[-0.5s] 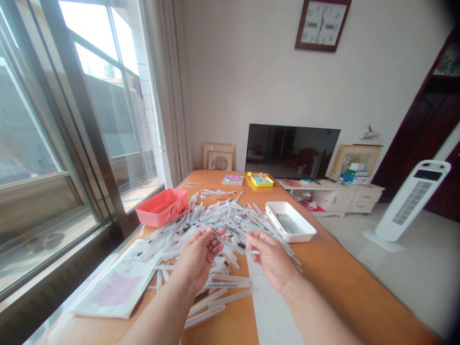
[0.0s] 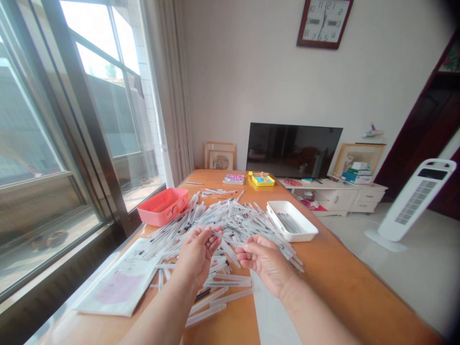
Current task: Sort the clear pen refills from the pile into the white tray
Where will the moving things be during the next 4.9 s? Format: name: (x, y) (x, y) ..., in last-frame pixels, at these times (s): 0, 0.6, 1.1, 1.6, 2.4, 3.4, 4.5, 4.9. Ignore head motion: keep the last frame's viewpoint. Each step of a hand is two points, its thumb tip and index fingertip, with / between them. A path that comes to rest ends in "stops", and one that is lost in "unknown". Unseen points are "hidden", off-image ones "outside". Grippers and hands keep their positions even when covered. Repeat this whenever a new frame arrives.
thin clear pen refill: (240, 249) (231, 243) (233, 242) (236, 241) (237, 246) (295, 227) hidden hidden
left hand: (213, 229)/(209, 232) (219, 230)/(213, 234) (224, 230)/(220, 234) (226, 230)/(222, 233) (225, 230)/(223, 233) (216, 227)/(214, 228) (206, 225)/(202, 225) (205, 225)/(201, 224)
right hand: (245, 245)/(249, 246) (240, 244)/(241, 244) (242, 242)/(242, 243) (244, 240)/(243, 241) (244, 239)/(239, 244) (298, 225)/(297, 227) (244, 252)/(241, 255) (222, 270)/(218, 266)

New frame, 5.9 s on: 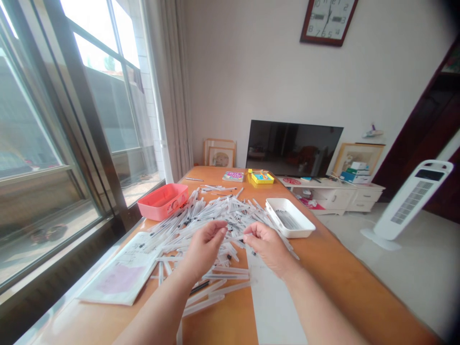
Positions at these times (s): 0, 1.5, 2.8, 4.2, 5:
translucent pen barrel: hidden (209, 231) (234, 234) (238, 235) (234, 233)
black ink pen refill: hidden hidden (263, 219) (249, 228) hidden
left hand: (230, 231)/(229, 227) (212, 222)/(215, 222) (236, 239)/(237, 238) (240, 242)/(240, 241) (235, 238)/(237, 241)
right hand: (245, 237)/(245, 236) (246, 226)/(246, 229) (292, 210)/(286, 214) (258, 229)/(250, 225) (258, 238)/(258, 240)

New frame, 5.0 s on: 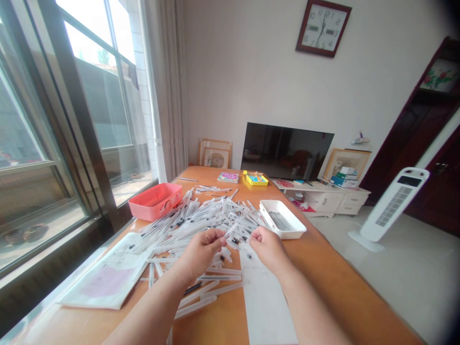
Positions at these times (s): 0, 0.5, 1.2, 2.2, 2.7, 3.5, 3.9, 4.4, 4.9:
translucent pen barrel: (228, 234) (230, 236) (209, 233) (218, 238) (220, 239) (204, 222) (208, 223) (212, 221) (215, 221)
left hand: (229, 240)/(230, 242) (230, 241)/(231, 245) (207, 218)/(202, 222) (216, 223)/(215, 227) (217, 223)/(216, 228) (211, 221)/(211, 218) (216, 223)/(215, 220) (218, 225)/(219, 223) (222, 227)/(222, 223)
right hand: (251, 240)/(251, 241) (253, 227)/(252, 233) (221, 250)/(223, 255) (223, 243)/(221, 250) (223, 242)/(222, 250) (246, 241)/(241, 240) (243, 242)/(235, 240) (243, 242)/(241, 244) (243, 242)/(238, 241)

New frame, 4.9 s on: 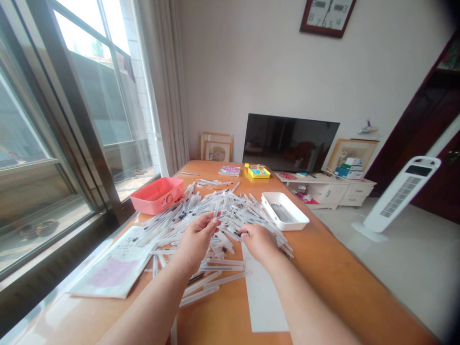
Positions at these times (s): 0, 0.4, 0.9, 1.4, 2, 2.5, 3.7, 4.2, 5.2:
translucent pen barrel: (216, 214) (218, 214) (219, 223) (216, 223) (224, 231) (227, 231) (233, 231) stops
small black pen end cap: (240, 234) (241, 232) (232, 232) (234, 226) (238, 227) (235, 228) hidden hidden hidden
left hand: (223, 219)/(223, 215) (225, 222)/(226, 220) (233, 227)/(232, 236) (230, 225)/(230, 235) (231, 232)/(218, 243) (230, 233)/(219, 245) (231, 235)/(232, 241) stops
right hand: (245, 234)/(240, 233) (245, 231)/(244, 234) (238, 232)/(236, 235) (238, 227)/(233, 227) (243, 227)/(238, 223) (241, 230)/(235, 227) (243, 228)/(244, 235) (243, 225)/(251, 239) (243, 224)/(249, 239)

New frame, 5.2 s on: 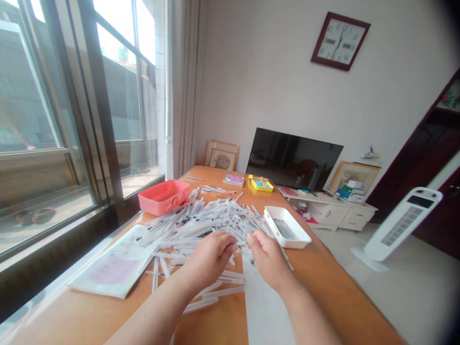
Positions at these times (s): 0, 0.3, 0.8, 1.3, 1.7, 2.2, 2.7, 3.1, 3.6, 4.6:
translucent pen barrel: (241, 243) (240, 243) (240, 243) (240, 244) (240, 244) (239, 244) (241, 239) (243, 240) (255, 238) (266, 224)
left hand: (235, 245)/(237, 251) (236, 245)/(237, 252) (236, 246)/(237, 252) (235, 247)/(237, 253) (234, 246)/(236, 253) (234, 245)/(236, 250) (236, 245)/(239, 244) (236, 244)/(240, 242) (226, 237)/(226, 225) (218, 221)/(214, 215)
right hand: (250, 235)/(254, 251) (249, 237)/(254, 252) (250, 235)/(254, 252) (250, 235)/(254, 252) (249, 237)/(254, 252) (248, 236)/(250, 250) (249, 233)/(252, 247) (255, 227)/(250, 244) (261, 226)/(260, 241) (265, 225)/(263, 232)

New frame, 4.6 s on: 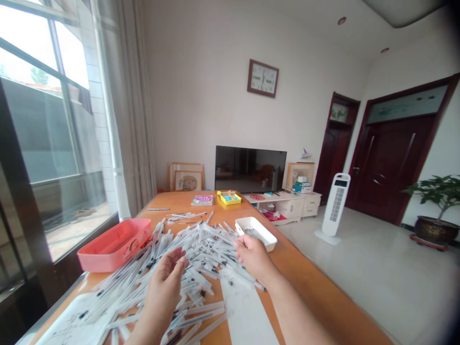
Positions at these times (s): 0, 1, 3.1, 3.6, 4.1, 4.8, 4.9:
right hand: (236, 243)/(236, 250) (254, 217)/(256, 218) (265, 233)/(260, 232) (248, 243)/(242, 243) (223, 274)/(221, 277) (190, 277)/(188, 280) (193, 277)/(192, 279)

